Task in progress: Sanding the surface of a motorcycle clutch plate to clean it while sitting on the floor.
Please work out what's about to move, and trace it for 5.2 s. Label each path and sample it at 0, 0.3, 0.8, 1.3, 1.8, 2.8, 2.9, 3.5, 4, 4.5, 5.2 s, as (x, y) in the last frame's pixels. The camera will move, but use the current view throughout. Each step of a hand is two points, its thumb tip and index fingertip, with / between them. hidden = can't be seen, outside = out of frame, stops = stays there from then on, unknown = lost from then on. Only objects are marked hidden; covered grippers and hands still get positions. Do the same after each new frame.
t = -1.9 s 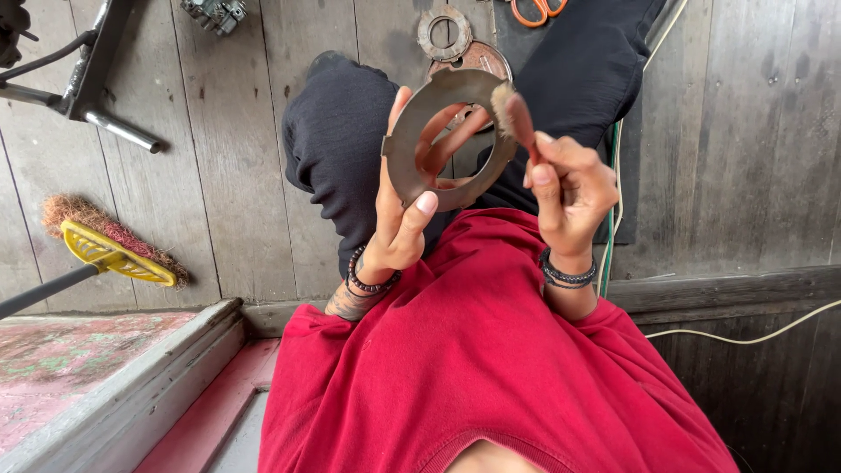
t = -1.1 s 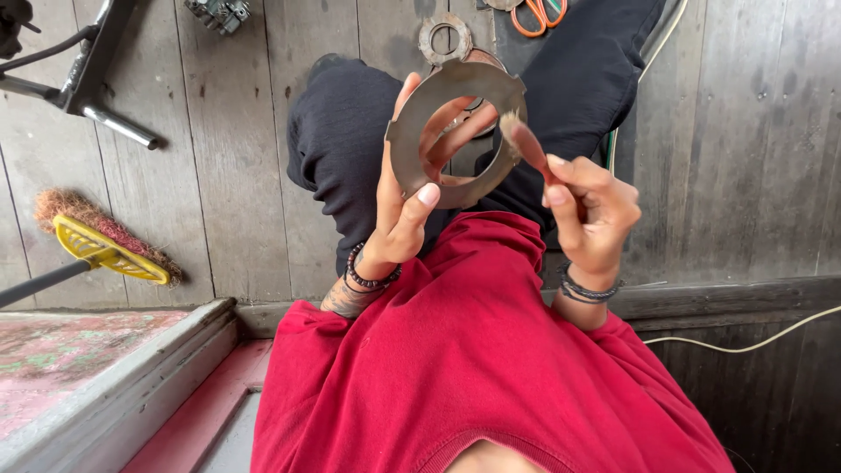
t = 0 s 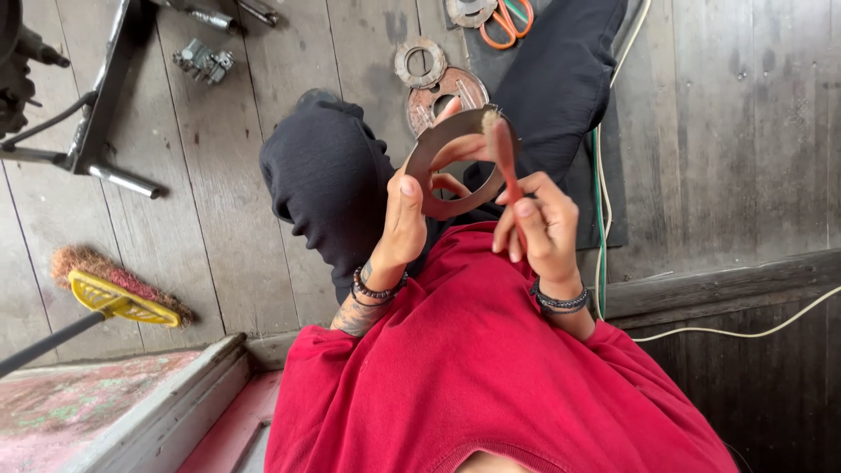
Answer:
small red-handled brush: (509, 171) (518, 159) (485, 179) (454, 191) (504, 154) (493, 154) (457, 180) (466, 173) (494, 153) (450, 187) (456, 187)
left hand: (408, 178)/(458, 120) (415, 192)/(460, 117) (402, 182)/(444, 110) (397, 184)/(437, 114) (414, 191)/(448, 114) (406, 190)/(440, 110) (404, 180)/(442, 124) (407, 188)/(437, 107) (423, 188)/(452, 115) (422, 186)/(456, 186) (425, 189)/(471, 188)
right hand: (521, 202)/(505, 201) (536, 191)/(509, 193) (511, 195)/(488, 196) (480, 208)/(464, 210) (522, 180)/(496, 183) (515, 177)/(488, 180) (482, 193)/(465, 203) (486, 191)/(469, 194) (513, 173)/(490, 174) (473, 199)/(462, 210) (480, 195)/(470, 212)

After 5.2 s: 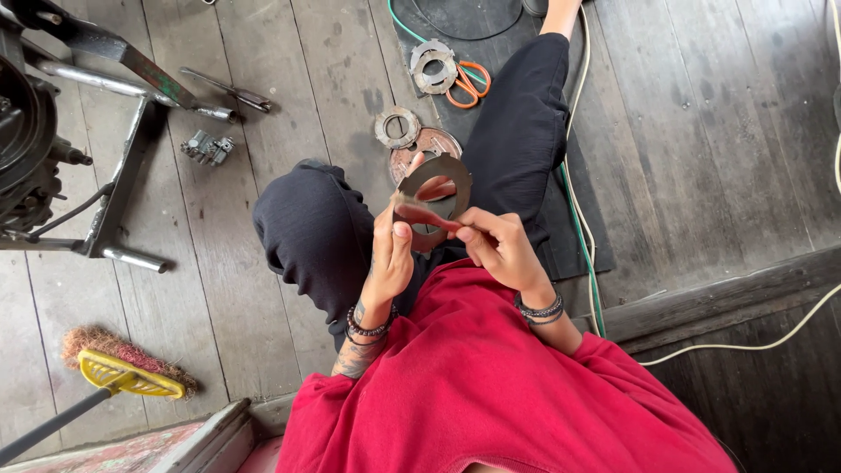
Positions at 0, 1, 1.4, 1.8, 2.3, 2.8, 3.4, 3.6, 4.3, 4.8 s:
steel ring clutch plate with tabs: (432, 202) (468, 227) (468, 215) (461, 215) (448, 208) (450, 230) (436, 229) (436, 240) (352, 278) (332, 278)
small red-handled brush: (438, 221) (499, 226) (513, 191) (493, 189) (445, 226) (461, 237) (451, 263) (460, 230) (401, 307) (373, 286)
left hand: (404, 221)/(448, 219) (430, 230)/(481, 204) (444, 236)/(481, 184) (418, 229)/(464, 151) (431, 282)/(443, 153) (447, 313)/(456, 182) (437, 314)/(435, 181) (434, 326)/(438, 190) (401, 374)/(318, 241) (376, 377)/(311, 214)
right hand: (459, 225)/(454, 242) (501, 222)/(524, 215) (526, 190)/(519, 191) (511, 191)/(504, 177) (454, 227)/(448, 213) (478, 242)/(473, 228) (453, 275)/(446, 262) (480, 234)/(471, 218) (417, 309)/(415, 294) (378, 307)/(395, 251)

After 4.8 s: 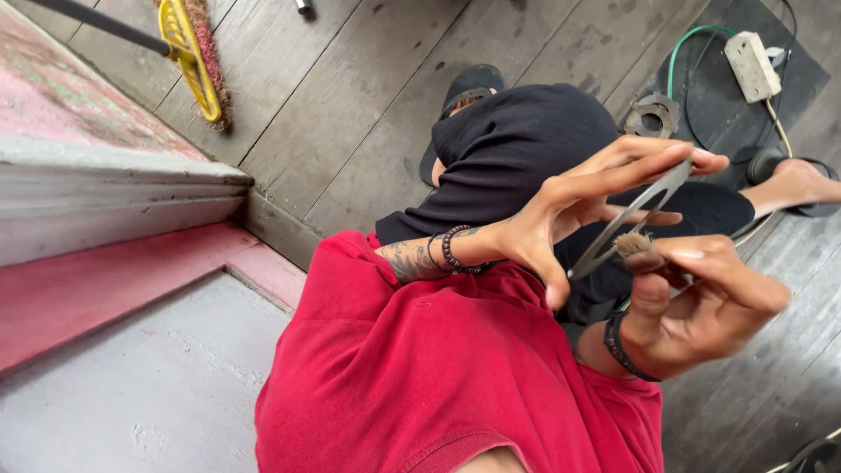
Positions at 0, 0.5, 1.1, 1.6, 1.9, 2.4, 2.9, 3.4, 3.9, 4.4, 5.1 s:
steel ring clutch plate with tabs: (631, 219) (612, 220) (653, 244) (697, 259) (733, 265) (723, 256) (721, 266) (719, 259) (721, 258) (721, 276) (703, 264)
small red-handled brush: (647, 260) (645, 240) (742, 246) (745, 279) (777, 265) (780, 256) (750, 282) (731, 259) (740, 265) (782, 263) (743, 256)
left hand: (552, 321)/(691, 156) (501, 293)/(667, 174) (565, 300)/(690, 243) (719, 280)/(786, 237) (702, 285)/(768, 258) (656, 254)/(769, 251) (656, 314)/(772, 239) (640, 315)/(770, 226) (638, 318)/(775, 220) (655, 336)/(770, 248) (635, 315)/(714, 279)
right hand: (642, 283)/(705, 257) (612, 249)/(617, 240) (706, 247)/(713, 238) (749, 295)/(753, 286) (789, 288)/(787, 264) (785, 273)/(790, 253) (763, 288)/(804, 280) (731, 277)/(742, 251) (745, 283)/(759, 257) (780, 278)/(794, 259) (743, 276)/(747, 257)

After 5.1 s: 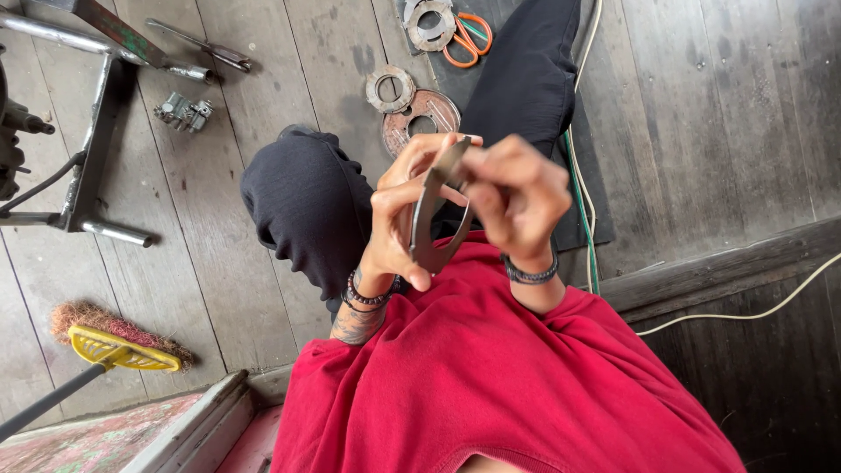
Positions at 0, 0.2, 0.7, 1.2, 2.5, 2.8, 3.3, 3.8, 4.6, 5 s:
small red-handled brush: (460, 171) (447, 220) (429, 231) (459, 179) (470, 148) (459, 152) (483, 151) (470, 182) (476, 184) (468, 199)
left hand: (425, 300)/(473, 195) (434, 292)/(466, 147) (416, 278)/(465, 197) (420, 287)/(473, 200) (471, 288)/(450, 134) (456, 286)/(429, 128) (452, 299)/(458, 147) (448, 297)/(453, 143) (453, 311)/(465, 157) (449, 313)/(460, 157)
right hand: (471, 187)/(468, 163) (450, 221)/(450, 209) (437, 229)/(437, 224) (467, 186)/(464, 171) (469, 153)/(477, 134) (460, 164)/(470, 143) (474, 178)/(467, 150) (461, 204)/(454, 182) (478, 201)/(478, 173) (472, 217)/(478, 192)

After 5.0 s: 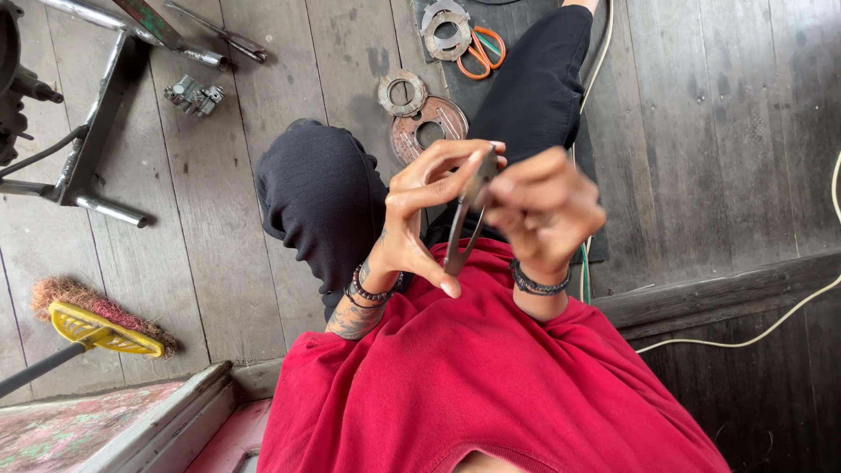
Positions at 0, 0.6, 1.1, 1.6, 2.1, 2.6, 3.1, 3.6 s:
steel ring clutch plate with tabs: (470, 210) (463, 202) (464, 197) (456, 193) (475, 191) (462, 177) (429, 173) (404, 169)
small red-handled brush: (486, 196) (473, 198) (469, 200) (460, 214) (487, 161) (505, 186) (457, 237) (470, 221)
left hand: (460, 305)/(485, 152) (448, 298)/(472, 142) (454, 292)/(478, 137) (436, 288)/(470, 127) (479, 282)/(487, 139) (483, 267)/(456, 106) (443, 256)/(451, 148) (413, 275)/(362, 101)
right hand: (489, 214)/(495, 190) (481, 207)/(485, 190) (478, 205)/(480, 193) (472, 217)/(474, 207) (487, 172)/(504, 144) (496, 203)/(513, 173) (461, 247)/(463, 230) (471, 221)/(475, 205)

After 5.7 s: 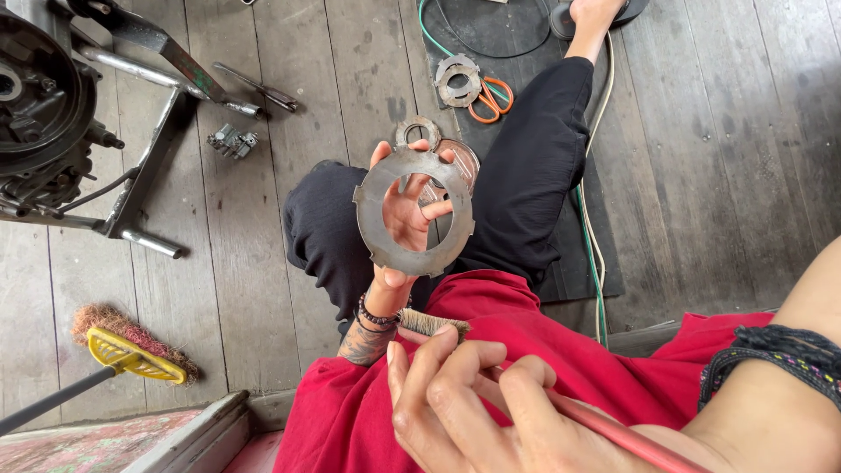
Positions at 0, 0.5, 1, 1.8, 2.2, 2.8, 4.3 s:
steel ring clutch plate with tabs: (414, 212) (414, 214) (408, 218) (473, 231) (469, 220) (456, 225) (445, 220)
small red-handled brush: hidden hidden (567, 396) (586, 255) (590, 259) (525, 213) (496, 218)
left hand: (395, 303)/(390, 142) (391, 297)/(386, 143) (386, 288)/(377, 146) (438, 292)/(463, 165) (442, 259)/(468, 155) (429, 278)/(465, 163) (456, 301)/(435, 166)

